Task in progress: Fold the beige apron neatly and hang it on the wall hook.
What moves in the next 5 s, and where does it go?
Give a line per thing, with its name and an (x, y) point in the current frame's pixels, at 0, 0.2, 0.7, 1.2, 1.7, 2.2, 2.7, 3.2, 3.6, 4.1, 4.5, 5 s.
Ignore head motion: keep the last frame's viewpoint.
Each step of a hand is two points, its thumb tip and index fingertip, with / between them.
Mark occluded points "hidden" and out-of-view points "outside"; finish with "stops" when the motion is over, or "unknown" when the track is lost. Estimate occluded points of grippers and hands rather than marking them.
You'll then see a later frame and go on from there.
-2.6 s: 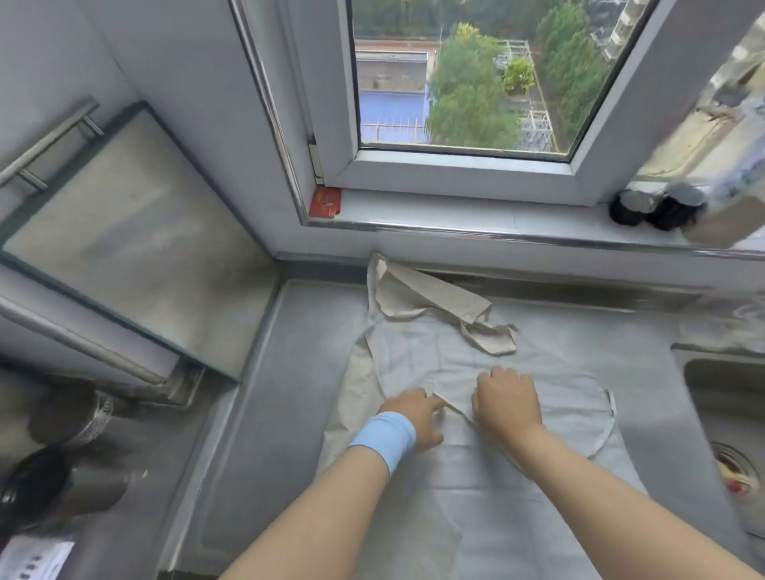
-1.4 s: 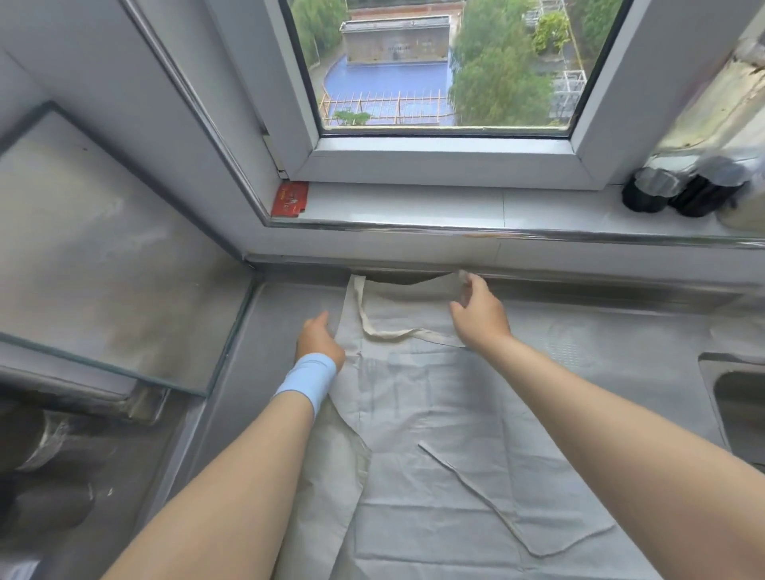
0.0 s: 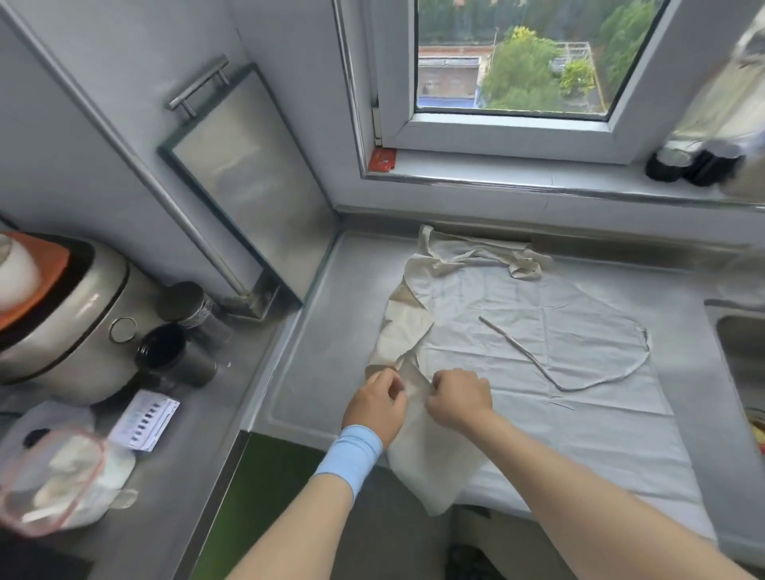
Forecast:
beige apron: (520, 365) (515, 370) (541, 392) (528, 379) (520, 364) (544, 344) (501, 350) (511, 346) (512, 360) (519, 368) (519, 379) (520, 380)
left hand: (402, 392)/(399, 391) (420, 372)/(412, 372) (455, 423)/(455, 396) (424, 323)/(423, 317) (428, 296)/(427, 293) (450, 291)/(453, 294) (407, 295)/(411, 282) (391, 382)/(396, 386) (411, 434)/(422, 406) (422, 448)/(431, 401) (414, 472)/(415, 426) (403, 472)/(390, 477)
right hand: (438, 396)/(437, 397) (433, 408)/(442, 407) (549, 464)/(556, 477) (488, 325)/(483, 303) (500, 289)/(502, 298) (481, 324)/(480, 314) (446, 309)/(453, 280) (408, 394)/(409, 365) (435, 457)/(445, 430) (486, 476)/(491, 427) (431, 485)/(440, 429) (433, 453)/(403, 420)

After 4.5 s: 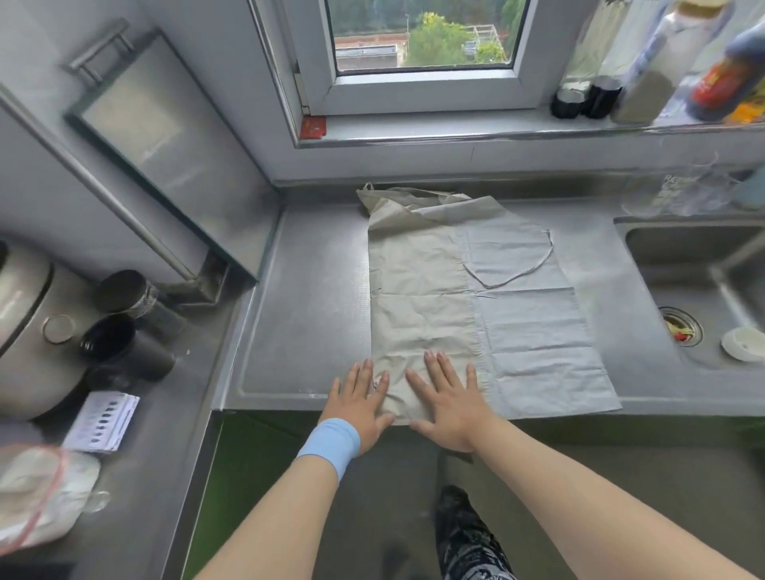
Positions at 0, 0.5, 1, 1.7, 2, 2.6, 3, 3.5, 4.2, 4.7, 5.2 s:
beige apron: (472, 305) (474, 305) (471, 311) (472, 299) (476, 296) (450, 307) (415, 307) (417, 313) (406, 297) (405, 302) (413, 308)
left hand: (391, 409)/(386, 369) (381, 411)/(370, 420) (388, 434)/(391, 435) (493, 374)/(500, 335) (502, 368)/(504, 331) (474, 268)/(467, 284) (382, 335)/(385, 340) (422, 272)/(430, 268) (433, 240)/(460, 219) (416, 245)/(423, 247) (404, 307)/(398, 269)
right hand: (409, 416)/(410, 367) (407, 389)/(374, 365) (413, 399)/(376, 370) (549, 372)/(561, 338) (562, 363)/(593, 335) (497, 337)/(501, 329) (430, 338)/(424, 337) (468, 286)/(468, 286) (431, 247)/(430, 251) (435, 306)/(454, 310) (442, 303)/(424, 272)

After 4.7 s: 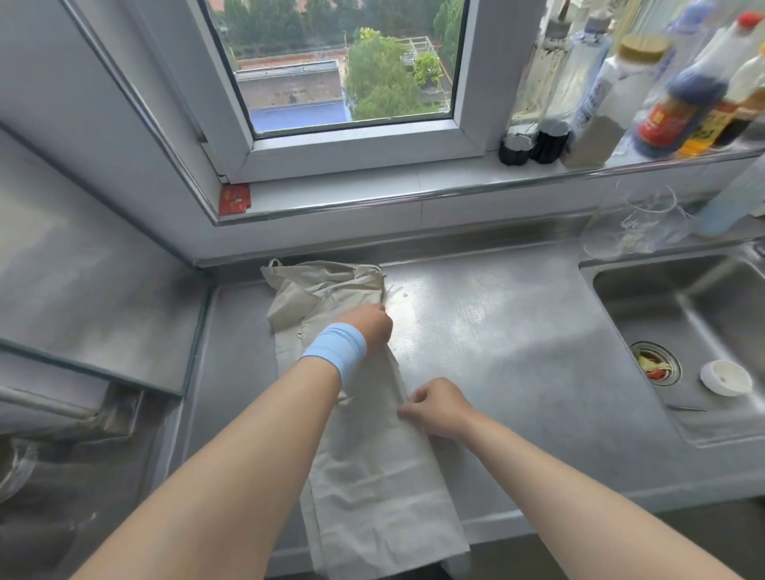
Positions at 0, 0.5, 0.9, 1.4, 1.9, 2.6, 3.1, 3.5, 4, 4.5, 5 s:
beige apron: (365, 413) (376, 411) (363, 397) (350, 399) (342, 414) (341, 465) (341, 407) (338, 395) (335, 387) (321, 366) (337, 367)
left hand: (370, 336)/(379, 332) (365, 409)/(354, 360) (349, 405)/(330, 359) (336, 399)/(339, 384) (344, 579)/(358, 490) (294, 469)/(289, 484) (313, 426)/(320, 398) (294, 340)/(304, 331) (301, 334)/(300, 319) (248, 228)/(245, 217) (346, 279)/(351, 284)
right hand: (400, 414)/(424, 418) (409, 403)/(384, 366) (388, 402)/(381, 359) (376, 405)/(373, 376) (408, 564)/(372, 488) (395, 432)/(388, 436) (365, 398)/(354, 394) (333, 323)/(325, 324) (321, 310)/(326, 312) (309, 224)/(289, 199) (373, 318)/(385, 325)

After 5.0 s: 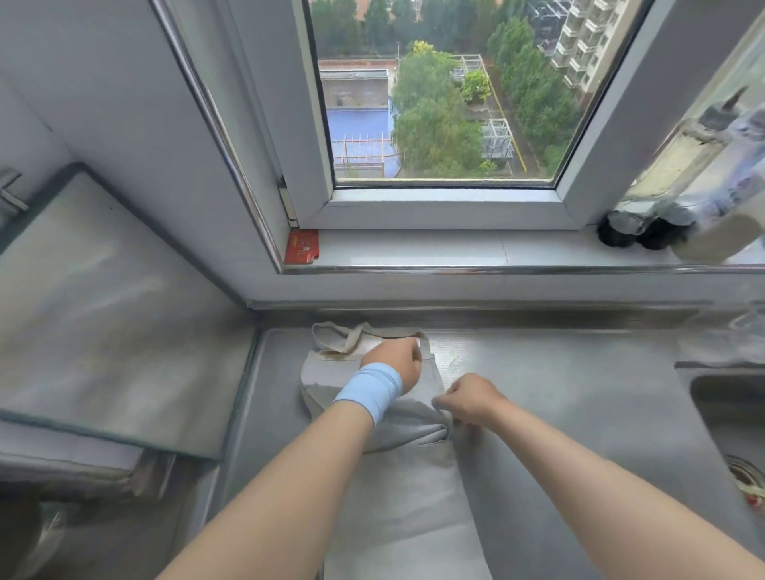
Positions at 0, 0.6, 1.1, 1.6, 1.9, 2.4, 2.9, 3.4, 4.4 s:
beige apron: (394, 460) (397, 454) (394, 439) (379, 462) (385, 471) (384, 461) (382, 452) (376, 449) (389, 471)
left hand: (414, 356)/(418, 361) (400, 347)/(407, 356) (382, 342)/(384, 334) (323, 441)/(331, 440) (323, 467)/(331, 464) (328, 410)/(326, 415) (326, 418)/(316, 421) (332, 398)/(321, 361) (332, 461)/(324, 434)
right hand: (440, 406)/(453, 417) (433, 432)/(438, 425) (447, 401)/(450, 393) (397, 442)/(397, 432) (332, 390)/(350, 398) (312, 363)/(330, 379) (325, 350)/(324, 352) (394, 397)/(401, 366) (448, 447)/(430, 419)

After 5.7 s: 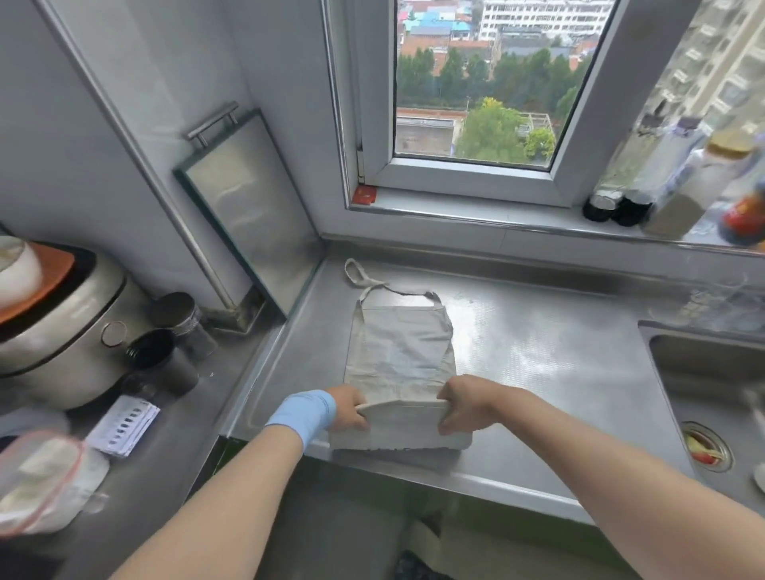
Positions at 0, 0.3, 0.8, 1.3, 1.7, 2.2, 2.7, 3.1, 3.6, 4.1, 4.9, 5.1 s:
beige apron: (402, 377) (399, 385) (397, 366) (403, 362) (397, 364) (394, 358) (396, 353) (392, 352) (400, 351) (392, 354) (387, 344) (387, 342)
left hand: (367, 424)/(360, 425) (371, 376)/(362, 377) (365, 329)/(359, 332) (397, 354)/(395, 338) (383, 358)/(379, 328) (377, 389)/(370, 376) (366, 378)/(364, 381) (360, 343)/(346, 346) (391, 363)/(398, 344) (370, 359)/(374, 342) (370, 365)/(366, 357) (366, 349)/(360, 353)
right hand: (440, 430)/(447, 421) (442, 367)/(448, 368) (425, 324)/(430, 326) (432, 319)/(424, 311) (412, 356)/(415, 332) (407, 404)/(406, 375) (429, 387)/(422, 381) (412, 343)/(420, 343) (418, 332)/(422, 329) (412, 348)/(407, 325) (410, 348)/(413, 355) (410, 340)/(413, 348)

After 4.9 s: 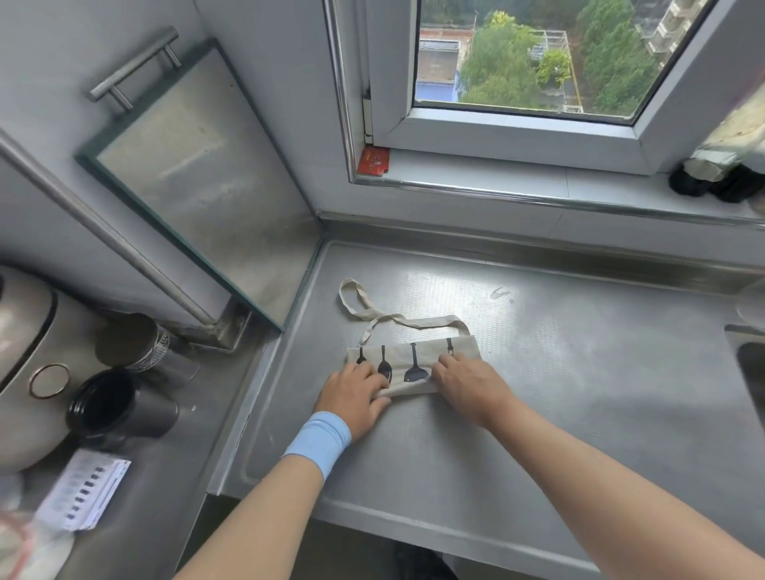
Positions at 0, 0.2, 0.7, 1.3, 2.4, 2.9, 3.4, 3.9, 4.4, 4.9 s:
beige apron: (411, 367) (411, 365) (417, 362) (411, 360) (412, 344) (398, 343) (354, 320) (358, 362) (367, 343) (393, 294)
left hand: (391, 397)/(385, 383) (385, 377)/(377, 378) (389, 399)/(399, 388) (384, 386)/(384, 371) (395, 367)/(406, 338) (357, 343)/(374, 343) (357, 353)/(365, 336) (384, 392)/(389, 344) (412, 381)/(417, 340) (426, 336)/(411, 315)
right hand: (441, 373)/(444, 379) (442, 364)/(443, 369) (442, 370)/(435, 370) (440, 365)/(451, 370) (424, 362)/(419, 333) (418, 354)/(422, 340) (405, 291)/(378, 251) (402, 301)/(378, 277) (384, 312)/(370, 318) (369, 250)/(381, 251)

